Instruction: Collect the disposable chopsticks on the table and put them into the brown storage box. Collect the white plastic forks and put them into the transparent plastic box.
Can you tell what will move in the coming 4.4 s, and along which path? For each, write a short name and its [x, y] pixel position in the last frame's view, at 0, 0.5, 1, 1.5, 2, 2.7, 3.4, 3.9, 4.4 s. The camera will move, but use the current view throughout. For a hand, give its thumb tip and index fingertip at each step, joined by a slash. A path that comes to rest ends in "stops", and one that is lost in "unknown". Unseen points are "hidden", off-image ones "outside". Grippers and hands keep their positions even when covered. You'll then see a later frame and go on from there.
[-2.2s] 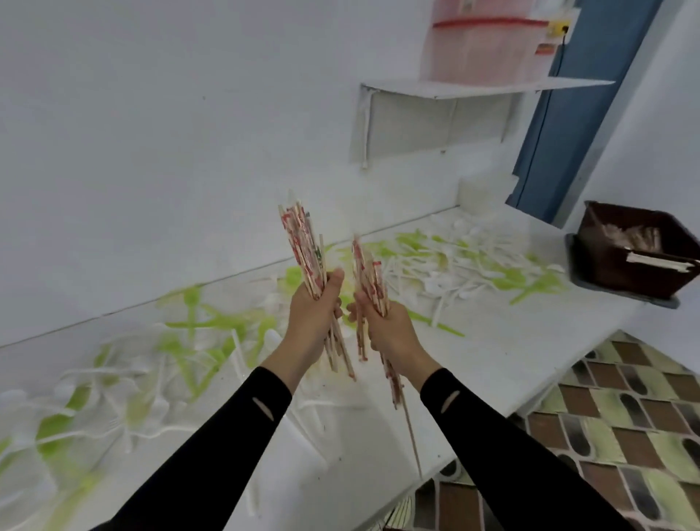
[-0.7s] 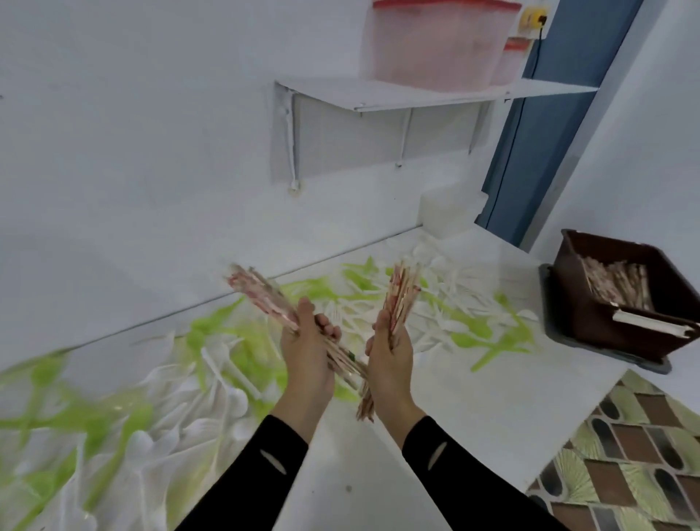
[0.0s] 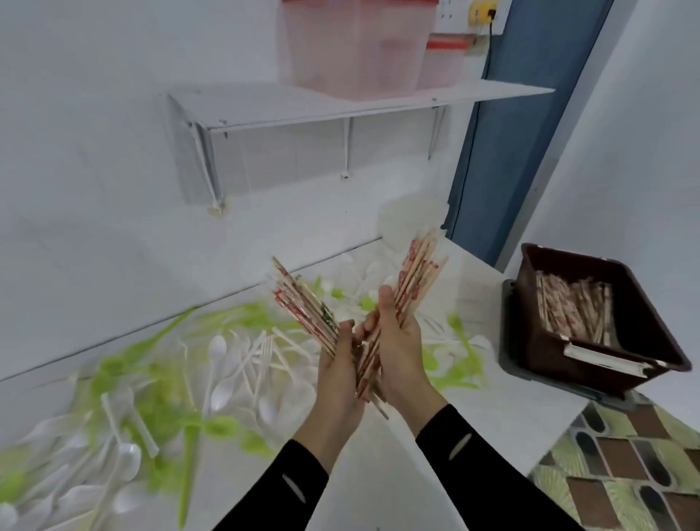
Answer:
bundle of wrapped chopsticks: [326, 334] [508, 244] [576, 277] [569, 291] [563, 296] [559, 293] [560, 293] [560, 293] hidden
bundle of wrapped chopsticks: [396, 312] [601, 256] [628, 294] [600, 303] [597, 306] [595, 303] [596, 304] [597, 303] hidden
left hand: [351, 323]/[361, 326] [532, 238]/[535, 235] [605, 281]/[599, 273] [587, 314]/[573, 275] [579, 308]/[575, 290] [565, 310]/[559, 280] [576, 311]/[574, 293] [576, 300]/[569, 287] [490, 214]/[504, 198]
right hand: [382, 285]/[377, 312] [597, 224]/[577, 243] [616, 277]/[597, 285] [596, 296]/[613, 289] [608, 308]/[606, 299] [603, 312]/[594, 307] [600, 311]/[597, 311] [602, 309]/[605, 306] [516, 233]/[504, 228]

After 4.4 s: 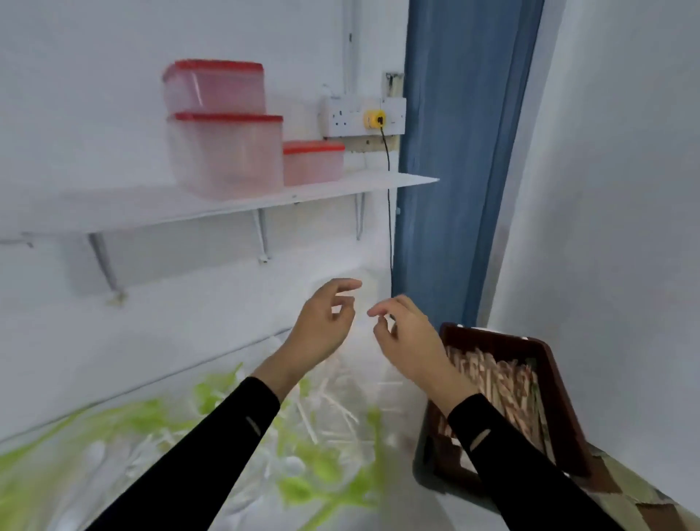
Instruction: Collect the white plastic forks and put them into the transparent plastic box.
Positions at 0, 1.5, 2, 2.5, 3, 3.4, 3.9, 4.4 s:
small container with red lid: [217, 89] outside outside outside outside stops
large transparent plastic box: [227, 159] [128, 271] outside outside [225, 494] [274, 430] [270, 398] outside
large red lid: [226, 117] [111, 227] [61, 522] [108, 519] [151, 468] [67, 514] outside outside
left hand: [347, 301]/[362, 284] [36, 213]/outside outside outside outside/[183, 505] outside outside outside
right hand: [381, 319]/[370, 314] [77, 335]/[128, 190] outside/[122, 506] outside/[188, 497] outside/[223, 436] [334, 493]/[294, 383] [336, 427]/[332, 341] outside/[340, 444]

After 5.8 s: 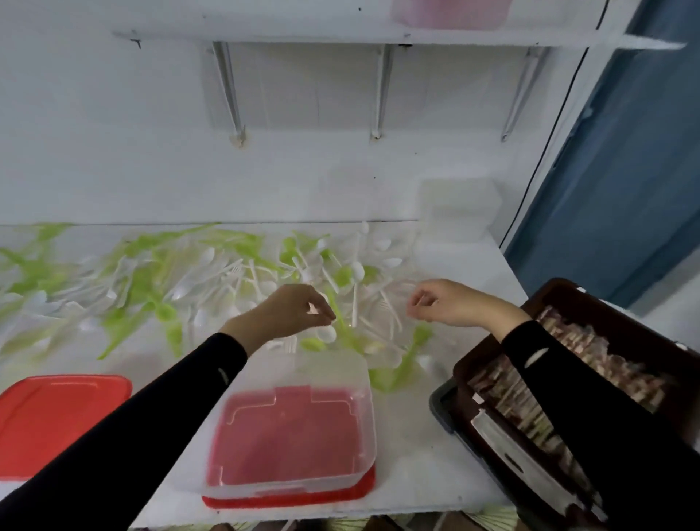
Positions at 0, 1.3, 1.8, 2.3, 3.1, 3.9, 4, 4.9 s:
bunch of white plastic spoons: hidden hidden [330, 264] [340, 288] [337, 274] [345, 283] [353, 289] [317, 239]
bunch of white plastic spoons: hidden [383, 288] [381, 330] [385, 333] [377, 314] [393, 267] [398, 269] [411, 273]
left hand: [329, 321]/[334, 318] [322, 238]/[314, 239] [341, 266]/[340, 264] [346, 289]/[348, 277] [332, 272]/[335, 263] [359, 273]/[349, 261] [359, 275]/[349, 264] [323, 217]/[321, 216]
right hand: [404, 312]/[408, 310] [374, 295]/[374, 294] [381, 346]/[373, 333] [387, 348]/[378, 332] [375, 326]/[373, 311] [388, 273]/[384, 262] [385, 275]/[393, 266] [396, 246]/[404, 232]

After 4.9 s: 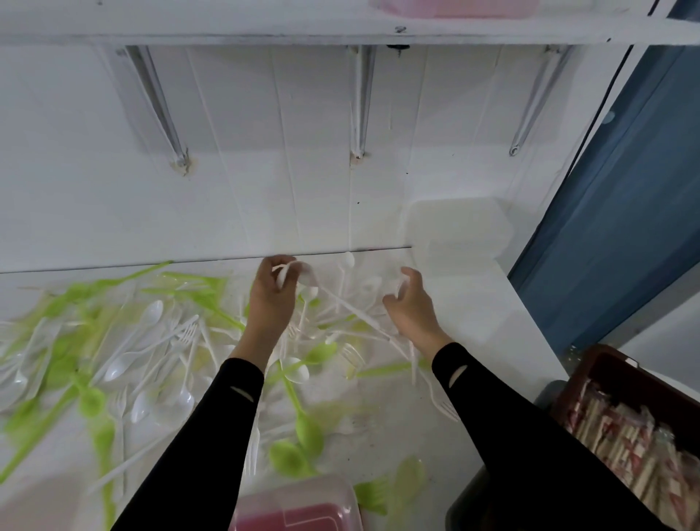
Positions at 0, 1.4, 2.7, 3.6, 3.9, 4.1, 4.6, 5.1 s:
bunch of white plastic spoons: [289, 296] [292, 309] [340, 298] [295, 362] [294, 369] [293, 374] [304, 375] [322, 367]
bunch of white plastic spoons: [409, 328] [404, 323] [400, 309] [396, 316] [396, 328] [391, 329] [382, 330] [372, 356]
left hand: [294, 266]/[292, 264] [304, 287]/[301, 290] [357, 290]/[353, 284] [328, 313]/[327, 333] [325, 321]/[332, 319] [331, 317]/[337, 321] [323, 301]/[333, 317] [339, 316]/[340, 323]
right hand: [390, 295]/[399, 275] [382, 306]/[394, 308] [389, 294]/[390, 293] [360, 282]/[354, 270] [352, 286]/[352, 289] [349, 287]/[351, 288] [349, 290]/[357, 300] [326, 307]/[340, 317]

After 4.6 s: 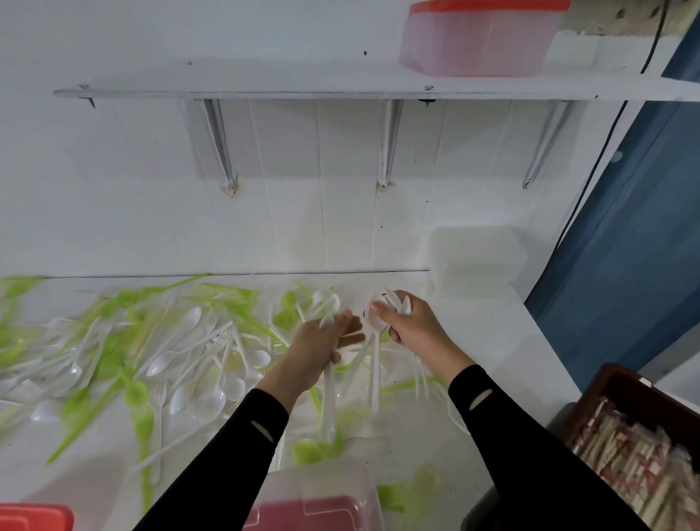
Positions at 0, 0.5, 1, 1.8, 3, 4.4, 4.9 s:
bunch of white plastic spoons: [329, 378] [346, 370] [335, 362] [338, 356] [333, 357] [237, 530] [262, 521]
bunch of white plastic spoons: [402, 339] [393, 361] [389, 373] [399, 377] [356, 378] hidden hidden
left hand: [349, 310]/[358, 326] [364, 324]/[364, 332] [338, 300]/[342, 317] [331, 297]/[330, 308] [324, 292]/[331, 302] [212, 435]/[224, 425] [194, 436]/[213, 439]
right hand: [373, 301]/[380, 312] [353, 314]/[365, 324] [346, 320]/[351, 333] [365, 312]/[376, 317] [323, 348]/[316, 323] outside/[217, 522] [273, 511]/[273, 497]

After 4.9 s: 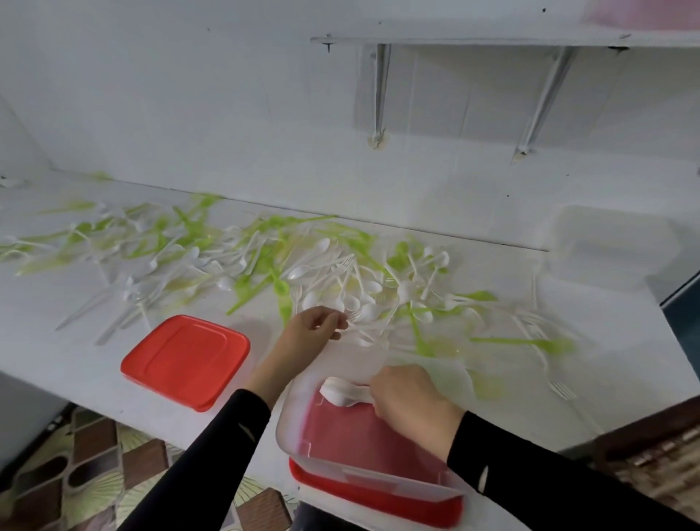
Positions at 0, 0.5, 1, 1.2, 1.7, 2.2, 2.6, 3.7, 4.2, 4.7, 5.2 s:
handful of white plastic cutlery: hidden hidden [321, 312] [312, 274] [327, 297] [349, 303] [345, 298] [419, 241] [431, 248] [419, 242] [388, 281]
handful of white plastic cutlery: hidden hidden hidden hidden [453, 266] [423, 293] [426, 278] [461, 291] [475, 253] [476, 271] [482, 280]
left hand: [332, 316]/[345, 322] [335, 320]/[332, 323] [340, 317]/[333, 316] [314, 264]/[314, 268] [326, 302]/[342, 300] [341, 300]/[348, 299] [344, 297]/[348, 294] [422, 236]/[426, 237] [431, 241]/[437, 235] [425, 236]/[423, 240] [400, 283]/[399, 274]
right hand: [379, 386]/[378, 381] [360, 334]/[379, 357] [418, 308]/[441, 304] [426, 315]/[438, 324] [459, 246]/[470, 246] [401, 301]/[427, 295] [415, 276]/[431, 273] [447, 254]/[456, 267] [474, 219]/[477, 223] [467, 233]/[467, 238] [470, 248]/[475, 250]

